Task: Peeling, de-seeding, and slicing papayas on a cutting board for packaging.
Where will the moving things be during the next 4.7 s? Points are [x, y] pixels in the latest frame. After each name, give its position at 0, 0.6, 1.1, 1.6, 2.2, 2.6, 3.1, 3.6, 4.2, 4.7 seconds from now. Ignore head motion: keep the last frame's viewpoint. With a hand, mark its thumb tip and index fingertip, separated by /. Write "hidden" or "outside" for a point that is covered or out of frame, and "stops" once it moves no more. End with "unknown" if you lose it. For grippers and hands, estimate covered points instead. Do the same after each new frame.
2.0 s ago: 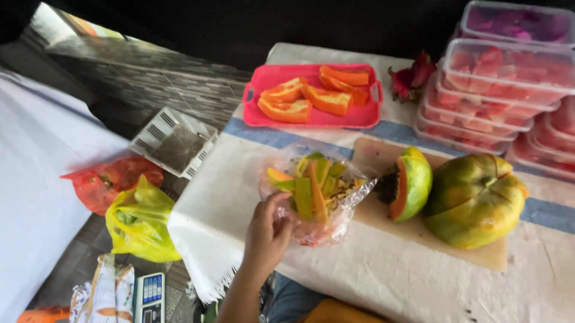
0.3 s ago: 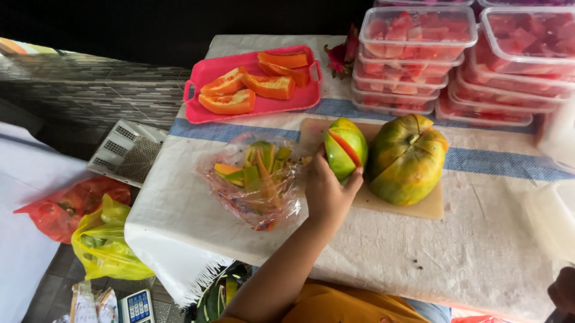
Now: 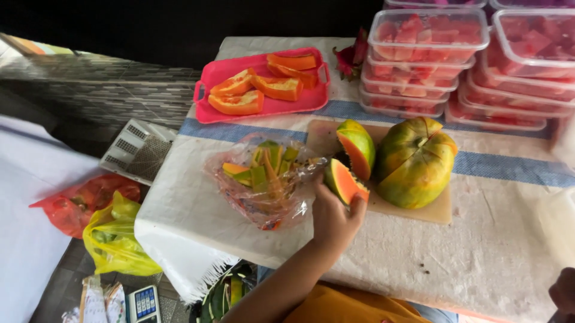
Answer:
papaya wedge: [345, 181] [275, 188] [250, 186] [243, 194] [244, 165] [242, 166] [245, 178] [249, 194] [245, 183] [251, 188]
large kitchen knife with black handle: hidden hidden [305, 165] [330, 191] [246, 212] [248, 212] [243, 187] [249, 183] [251, 179] [258, 173]
left hand: [358, 195]/[324, 168] [287, 187]/[273, 168] [246, 179]/[230, 168] [218, 175]/[242, 163] [229, 141]/[258, 144] [227, 142]/[242, 142] [233, 146]/[247, 149] [245, 157]/[264, 167] [244, 145]/[260, 157] [247, 155]/[268, 164]

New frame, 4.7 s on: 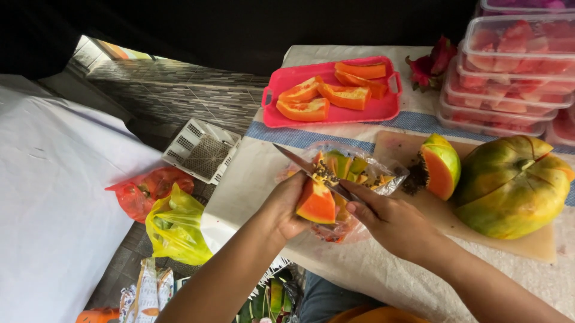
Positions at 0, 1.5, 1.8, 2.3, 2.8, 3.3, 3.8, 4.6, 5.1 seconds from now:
papaya wedge: [316, 195] [293, 187] [294, 189] [293, 191] [283, 178] [297, 173] [307, 193] [314, 150] [315, 190]
large kitchen knife with black handle: [329, 181] [319, 197] [327, 188] [354, 186] [366, 213] [375, 213] [369, 172] [391, 229] [307, 228]
left hand: [315, 162]/[334, 172] [297, 159]/[309, 171] [300, 165]/[315, 178] [292, 166]/[320, 167] [275, 156]/[300, 150] [290, 153]/[320, 154] [311, 171]/[320, 161] [271, 149]/[295, 144] [301, 151]/[313, 164]
right hand: [347, 202]/[340, 185] [347, 219]/[338, 200] [349, 213]/[346, 189] [357, 197]/[346, 175] [363, 192]/[368, 216] [372, 183]/[340, 203] [377, 177]/[357, 170] [380, 176]/[375, 152] [337, 256]/[334, 198]

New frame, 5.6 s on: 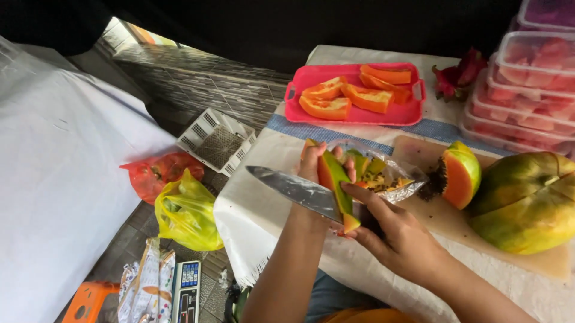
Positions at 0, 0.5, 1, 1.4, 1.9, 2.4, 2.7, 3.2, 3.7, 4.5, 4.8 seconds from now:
papaya wedge: [332, 182] [332, 190] [331, 198] [333, 208] [329, 179] [298, 148] [278, 154] [311, 159] [319, 177] [327, 208] [312, 216]
large kitchen knife with black handle: [319, 199] [313, 186] [314, 174] [320, 155] [342, 104] [372, 116] [348, 124] [314, 201] [313, 185] [316, 159] [314, 158]
left hand: [327, 143]/[337, 157] [325, 146]/[326, 152] [323, 143]/[331, 149] [339, 149]/[347, 150] [347, 142]/[351, 137] [287, 118]/[303, 120] [257, 122]/[279, 127] [295, 125]/[321, 137] [299, 139]/[310, 144] [319, 147]/[337, 158] [310, 164]/[329, 168]
right hand: [349, 230]/[346, 188] [352, 216]/[339, 173] [340, 204]/[338, 170] [340, 189]/[336, 156] [344, 131]/[345, 110] [376, 134]/[352, 113] [364, 161]/[364, 112] [329, 223]/[330, 164] [339, 210]/[340, 158] [338, 188]/[338, 154] [320, 185]/[326, 173]

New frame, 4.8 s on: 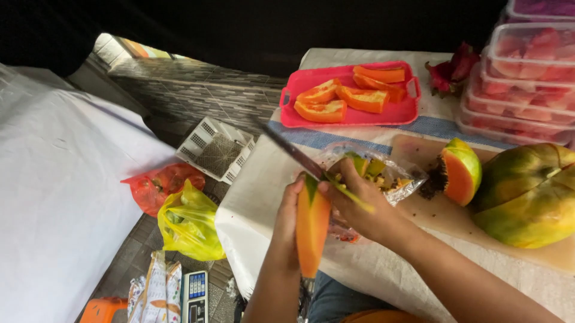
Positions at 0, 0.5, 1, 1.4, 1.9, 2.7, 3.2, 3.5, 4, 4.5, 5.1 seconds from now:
papaya wedge: [312, 224] [286, 220] [295, 216] [306, 225] [314, 237] [262, 193] [378, 112] [403, 108] stops
large kitchen knife with black handle: [310, 166] [328, 195] [294, 233] [305, 212] [300, 197] [363, 200] outside outside outside [514, 176] [468, 137]
left hand: [306, 171]/[326, 174] [263, 186]/[298, 188] [272, 180]/[304, 183] [283, 179]/[314, 182] [303, 185]/[333, 195] [265, 175]/[269, 159] [374, 124]/[393, 91] [445, 161]/[477, 114] [465, 187]/[504, 144] [467, 183]/[483, 158] [455, 189]/[473, 152]
right hand: [318, 192]/[323, 180] [326, 162]/[324, 218] [313, 251]/[300, 203] [316, 231]/[313, 181] [317, 218]/[323, 183] [371, 166]/[334, 199] outside/[572, 175] outside outside [502, 218]/[512, 194] [468, 189]/[492, 158]

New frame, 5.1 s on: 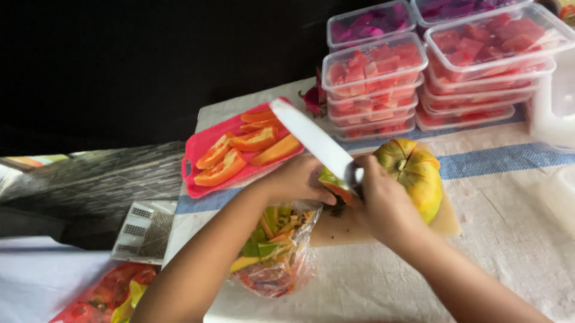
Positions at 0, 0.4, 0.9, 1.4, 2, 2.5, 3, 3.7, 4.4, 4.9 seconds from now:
large kitchen knife with black handle: [332, 157] [319, 164] [321, 167] [318, 168] [312, 172] [323, 155] [427, 207] [402, 226] [404, 217] [391, 215]
left hand: [338, 208]/[342, 168] [339, 182]/[334, 176] [336, 179]/[336, 177] [322, 177]/[336, 162] [323, 181]/[333, 163] [317, 176]/[329, 159] [341, 172]/[323, 146] [331, 199]/[337, 157] [332, 201]/[343, 160] [333, 201]/[346, 161]
right hand: [352, 200]/[357, 168] [346, 200]/[346, 170] [347, 199]/[347, 171] [347, 199]/[345, 170] [340, 202]/[337, 174] [333, 191]/[340, 160] [426, 232]/[410, 216] [424, 256]/[415, 233] [431, 249]/[429, 224] [405, 237]/[419, 241]

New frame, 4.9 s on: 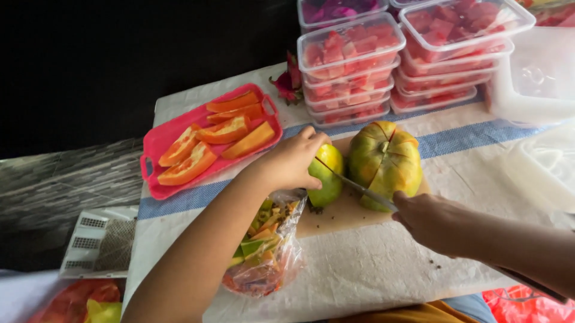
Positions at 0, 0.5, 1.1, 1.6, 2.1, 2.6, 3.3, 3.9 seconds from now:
large kitchen knife with black handle: [377, 198] [369, 218] [426, 234] [465, 217] [465, 217] [450, 199] [241, 275] [230, 275]
papaya wedge with seeds: [325, 174] [326, 175] [331, 180] [327, 191] [341, 184] [290, 139] [182, 222] [162, 241]
left hand: [319, 189]/[329, 146] [311, 189]/[330, 153] [332, 193]/[329, 145] [324, 185]/[326, 173] [322, 165]/[328, 174] [290, 145]/[285, 127] [144, 220]/[181, 184] [124, 251]/[155, 223]
right hand: [393, 219]/[406, 221] [383, 230]/[378, 229] [456, 269]/[447, 239] [475, 258]/[477, 286] [472, 255]/[474, 286] [458, 238]/[431, 246] [269, 285]/[238, 244] [257, 287]/[234, 248]

